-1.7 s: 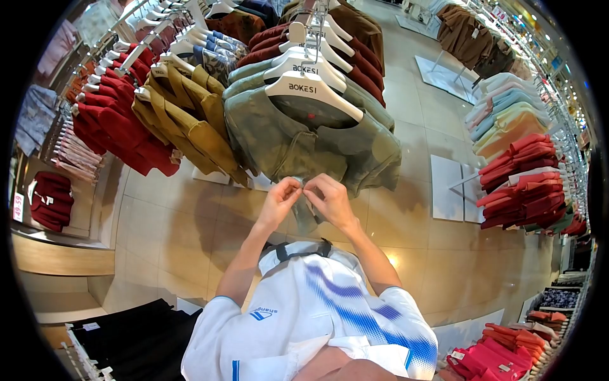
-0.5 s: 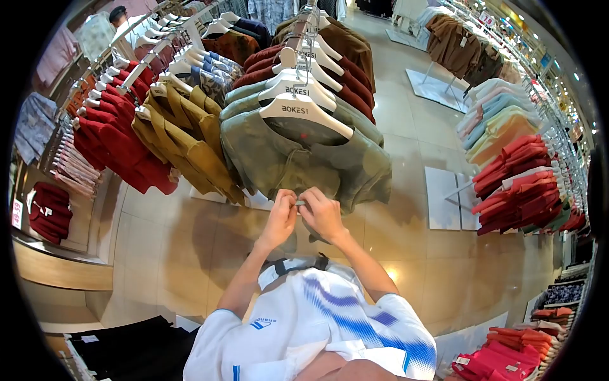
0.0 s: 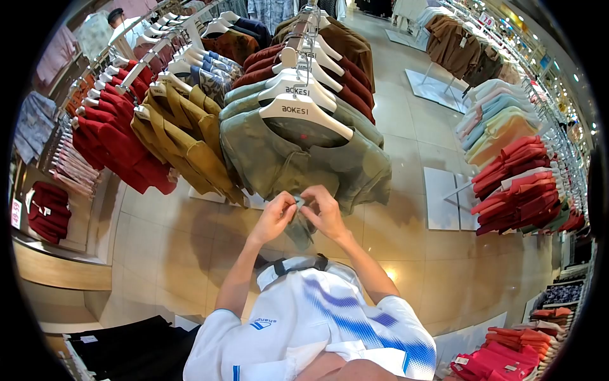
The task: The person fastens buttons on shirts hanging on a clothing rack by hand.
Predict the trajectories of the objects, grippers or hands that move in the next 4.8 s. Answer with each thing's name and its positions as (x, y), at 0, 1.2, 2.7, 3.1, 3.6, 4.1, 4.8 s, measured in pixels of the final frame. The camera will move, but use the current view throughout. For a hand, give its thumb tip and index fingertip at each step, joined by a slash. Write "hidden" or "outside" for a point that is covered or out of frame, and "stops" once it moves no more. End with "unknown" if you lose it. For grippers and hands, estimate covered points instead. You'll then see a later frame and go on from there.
left hand: (295, 206)/(294, 206) (271, 197)/(265, 201) (269, 196)/(261, 198) (268, 218)/(261, 216) (279, 230)/(276, 230) (278, 226)/(276, 226) (284, 225)/(279, 225)
right hand: (302, 209)/(304, 200) (312, 210)/(316, 199) (317, 179)/(315, 173) (314, 215)/(313, 203) (317, 220)/(317, 215) (316, 217)/(316, 214) (309, 167)/(314, 152)

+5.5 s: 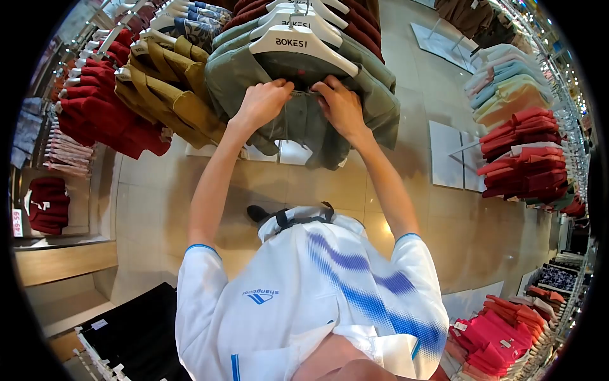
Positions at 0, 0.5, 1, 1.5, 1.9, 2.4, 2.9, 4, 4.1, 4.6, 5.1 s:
left hand: (290, 95)/(287, 89) (291, 94)/(284, 86) (304, 85)/(295, 75) (301, 97)/(295, 83) (293, 87)/(285, 77) (281, 81)/(273, 73) (275, 93)/(266, 83) (272, 82)/(262, 72) (270, 83)/(262, 72) (270, 86)/(261, 76) (272, 110)/(271, 95)
right hand: (319, 98)/(315, 89) (321, 95)/(317, 84) (290, 151)/(307, 133) (293, 136)/(295, 124) (292, 146)/(294, 132) (300, 165)/(303, 161) (303, 171)/(320, 178) (309, 190)/(319, 196) (310, 190)/(319, 195) (307, 192)/(311, 192) (303, 160)/(299, 172)

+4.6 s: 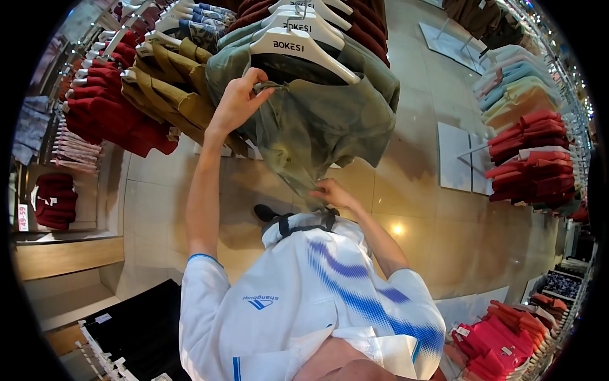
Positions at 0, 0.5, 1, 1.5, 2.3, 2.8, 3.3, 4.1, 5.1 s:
left hand: (272, 88)/(264, 78) (275, 112)/(274, 98) (293, 172)/(285, 163) (277, 165)/(278, 162) (283, 171)/(280, 164) (281, 171)/(274, 163) (280, 177)/(276, 168) (279, 158)/(280, 162) (287, 161)/(288, 162)
right hand: (311, 193)/(316, 193) (306, 162)/(303, 174) (299, 158)/(298, 171) (311, 160)/(313, 155) (296, 168)/(294, 161) (288, 162)/(287, 165) (288, 164)/(288, 170) (300, 165)/(293, 157) (302, 170)/(304, 164)

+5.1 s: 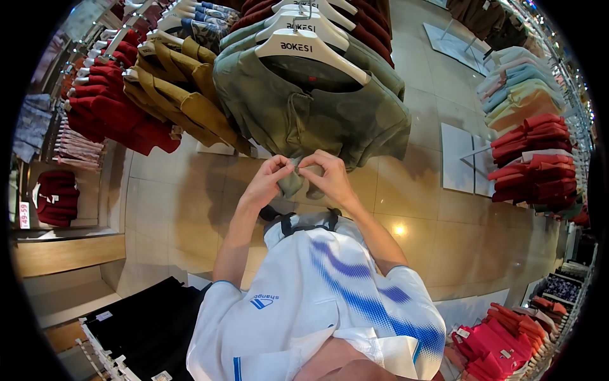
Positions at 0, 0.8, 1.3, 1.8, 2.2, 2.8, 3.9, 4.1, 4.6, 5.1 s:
left hand: (290, 162)/(291, 164) (295, 166)/(297, 168) (294, 169)/(296, 170) (294, 169)/(297, 172) (298, 171)/(297, 171) (298, 173)/(298, 175) (301, 171)/(302, 169) (304, 174)/(302, 169) (300, 174)/(302, 170) (298, 171)/(299, 166)

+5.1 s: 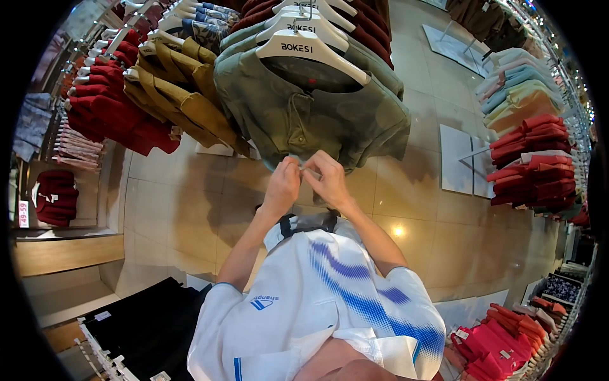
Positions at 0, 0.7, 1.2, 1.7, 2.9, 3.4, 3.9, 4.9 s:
left hand: (298, 171)/(299, 167) (303, 171)/(302, 165) (301, 171)/(298, 166) (303, 174)/(293, 172) (296, 174)/(289, 175) (284, 154)/(285, 166) (279, 159)/(282, 158) (287, 166)/(289, 165)
right hand: (306, 173)/(310, 168) (310, 168)/(313, 162) (308, 173)/(311, 165) (310, 172)/(309, 164) (310, 168)/(310, 163) (312, 168)/(311, 165) (314, 185)/(314, 182) (296, 176)/(298, 177)

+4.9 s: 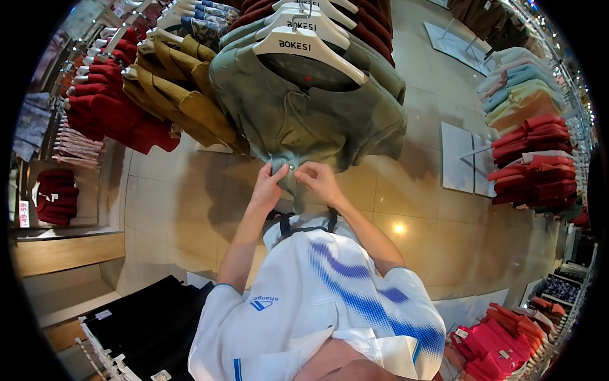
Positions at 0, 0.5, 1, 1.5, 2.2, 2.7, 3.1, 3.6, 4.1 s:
left hand: (287, 164)/(289, 163) (286, 165)/(288, 162) (288, 163)/(288, 160) (291, 165)/(292, 160) (301, 184)/(303, 179) (281, 162)/(275, 159) (296, 154)/(291, 161) (293, 155)/(287, 162) (303, 163)/(298, 163)
right hand: (296, 175)/(298, 176) (303, 171)/(303, 176) (301, 175)/(306, 169) (298, 178)/(301, 190) (292, 155)/(295, 156) (300, 154)/(298, 152) (301, 158)/(298, 154) (314, 144)/(315, 141) (293, 130)/(296, 129)

